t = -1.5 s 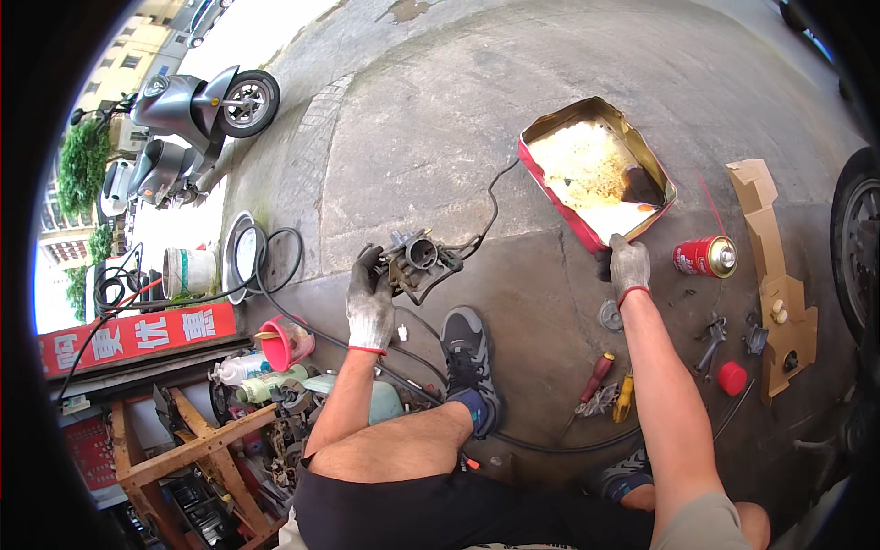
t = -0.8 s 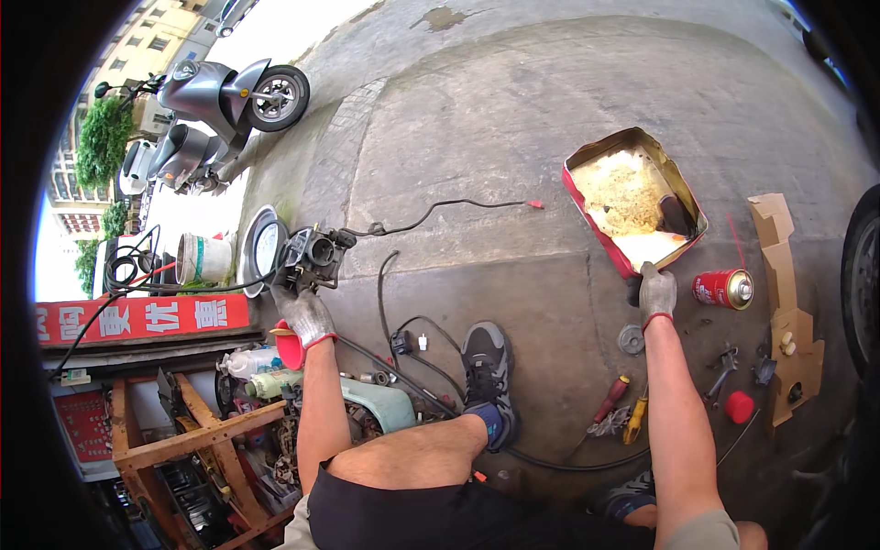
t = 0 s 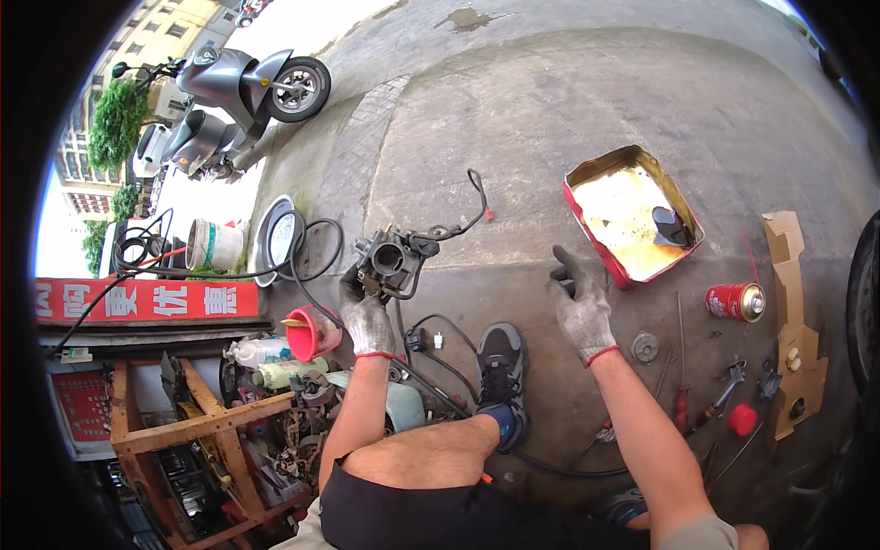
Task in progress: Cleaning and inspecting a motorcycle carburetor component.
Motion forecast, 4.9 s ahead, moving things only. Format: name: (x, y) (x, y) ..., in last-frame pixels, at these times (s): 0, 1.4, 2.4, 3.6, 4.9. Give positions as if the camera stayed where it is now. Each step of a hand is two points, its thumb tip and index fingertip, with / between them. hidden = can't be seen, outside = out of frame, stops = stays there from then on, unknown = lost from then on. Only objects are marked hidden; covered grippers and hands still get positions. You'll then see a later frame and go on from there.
metal carburetor with hoses and wire: (390, 263) (371, 266) (374, 247) (433, 287) (462, 286)
left hand: (369, 274)/(363, 265) (355, 273)/(355, 268) (358, 263)/(354, 255) (408, 295)/(401, 278) (425, 302)/(415, 284)
right hand: (554, 286)/(562, 254) (561, 287)/(562, 271) (547, 302)/(526, 298) (499, 288)/(492, 282) (467, 320)/(458, 319)

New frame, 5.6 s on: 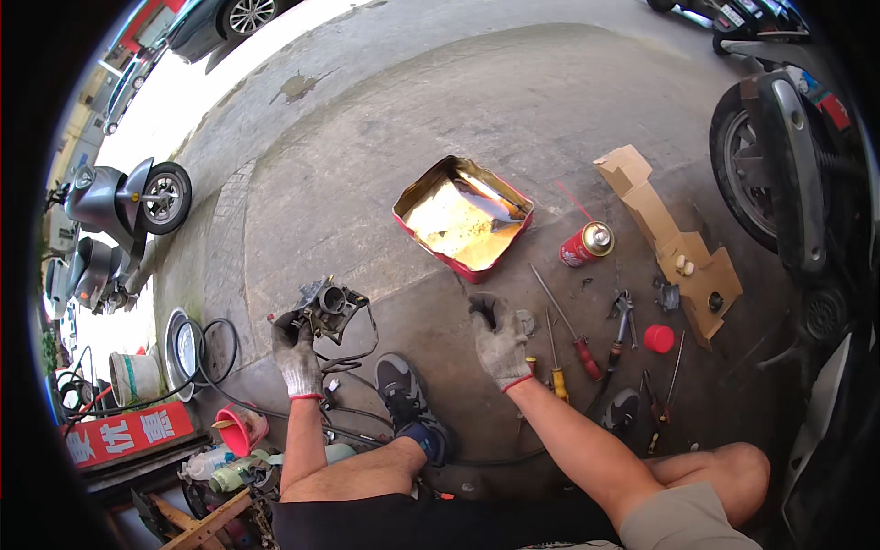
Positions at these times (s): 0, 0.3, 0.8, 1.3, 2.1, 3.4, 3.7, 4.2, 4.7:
metal carburetor with hoses and wire: (327, 307) (316, 268) (360, 192) (394, 187) (415, 180) (420, 181) stops
red aerosol spray can: (586, 245) (586, 245) (587, 229) (644, 237) (643, 262) (534, 279) (541, 281) (546, 282) (550, 285)
left hand: (308, 323)/(299, 314) (288, 282)/(281, 270) (334, 196)/(324, 186) (372, 185)/(359, 176) (393, 189)/(384, 175) (399, 190)/(388, 175) stops
right hand: (477, 316)/(479, 303) (606, 251)/(636, 231) (571, 241)/(601, 206) (642, 218)/(675, 183) (620, 241)/(654, 193) (508, 271)/(531, 218) (516, 273)/(545, 220) (524, 274)/(553, 221) (522, 277)/(553, 222)

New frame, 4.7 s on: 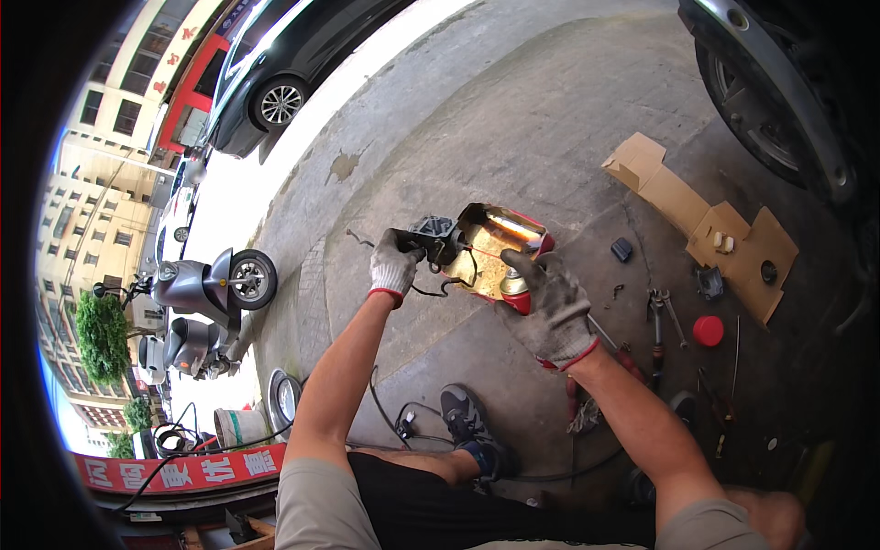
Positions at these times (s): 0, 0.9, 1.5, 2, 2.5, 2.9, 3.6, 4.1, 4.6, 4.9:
red aerosol spray can: (527, 307) (568, 285) (544, 306) (518, 316) (522, 315) (524, 311) (525, 307) (523, 306) (536, 303) (549, 289)
right hand: (507, 304)/(513, 252) (542, 270)/(558, 212) (520, 307)/(525, 252) (499, 320)/(498, 266) (503, 318)/(505, 266) (504, 313)/(508, 261) (506, 306)/(511, 253) (504, 307)/(507, 254) (514, 301)/(526, 248) (535, 274)/(559, 215)

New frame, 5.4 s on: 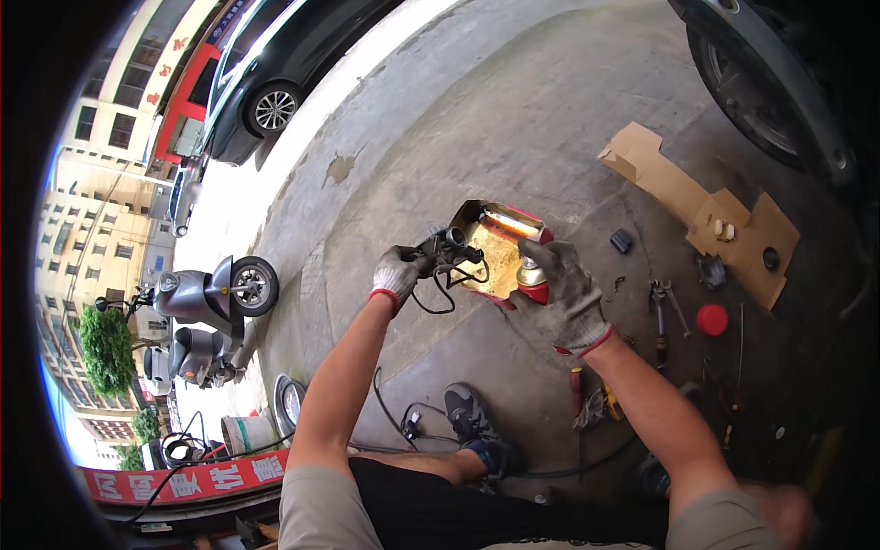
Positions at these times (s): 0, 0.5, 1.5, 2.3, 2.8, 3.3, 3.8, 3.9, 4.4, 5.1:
red aerosol spray can: (542, 294) (527, 304) (535, 304) (530, 303) (529, 305) (532, 305) (533, 307) (536, 306) (531, 303) (541, 295)
left hand: (429, 259)/(414, 256) (433, 263)/(422, 263) (432, 263)/(417, 257) (431, 261)/(428, 257) (429, 260)/(419, 252) (426, 248)/(416, 240) stops
right hand: (520, 297)/(526, 245) (507, 305)/(508, 259) (515, 304)/(522, 254) (507, 304)/(512, 251) (506, 308)/(512, 254) (510, 307)/(516, 252) (514, 308)/(520, 256) (515, 306)/(520, 255) (511, 302)/(514, 253) (517, 294)/(529, 240)

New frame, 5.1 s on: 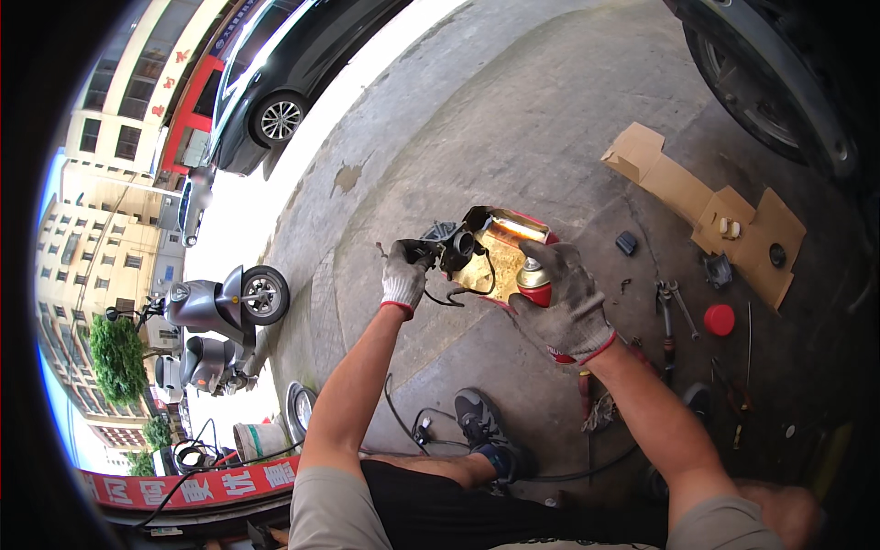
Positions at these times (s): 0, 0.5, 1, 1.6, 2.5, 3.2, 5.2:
red aerosol spray can: (543, 300) (588, 256) (529, 303) (527, 302) (520, 306) (522, 304) (533, 306)
left hand: (432, 255)/(420, 247) (423, 252)/(412, 247) (424, 250)/(415, 244) (428, 249)/(418, 244) (442, 258)/(439, 253) (439, 261)/(436, 255) (426, 253)/(420, 245)
right hand: (519, 298)/(530, 245) (573, 236)/(593, 182) (509, 305)/(504, 251) (508, 302)/(504, 249) (500, 308)/(498, 253) (500, 305)/(502, 248) (512, 309)/(514, 252)

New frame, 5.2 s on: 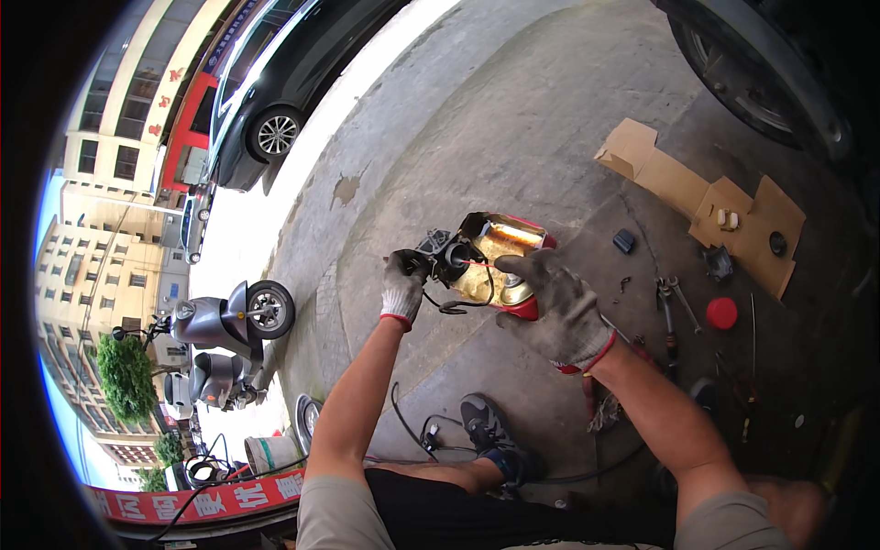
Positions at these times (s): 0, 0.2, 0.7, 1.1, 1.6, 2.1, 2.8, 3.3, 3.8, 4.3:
metal carburetor with hoses and wire: (445, 256) (444, 251) (443, 251) (450, 252) (455, 263) (458, 262) (462, 266) stops
red aerosol spray can: (529, 312) (530, 313) (534, 320) (544, 311) (575, 289) (551, 319) (546, 321) (542, 317) stops
left hand: (424, 263)/(418, 255) (425, 260)/(417, 252) (423, 261)/(416, 251) (428, 262)/(420, 254) (432, 275)/(430, 263) (436, 272)/(434, 263) (436, 275)/(436, 266) stops
right hand: (509, 316)/(507, 260) (508, 317)/(507, 259) (515, 320)/(514, 268) (523, 311)/(526, 259) (562, 266)/(565, 209) (528, 315)/(528, 271) (526, 318)/(525, 270) (522, 315)/(520, 268) stops

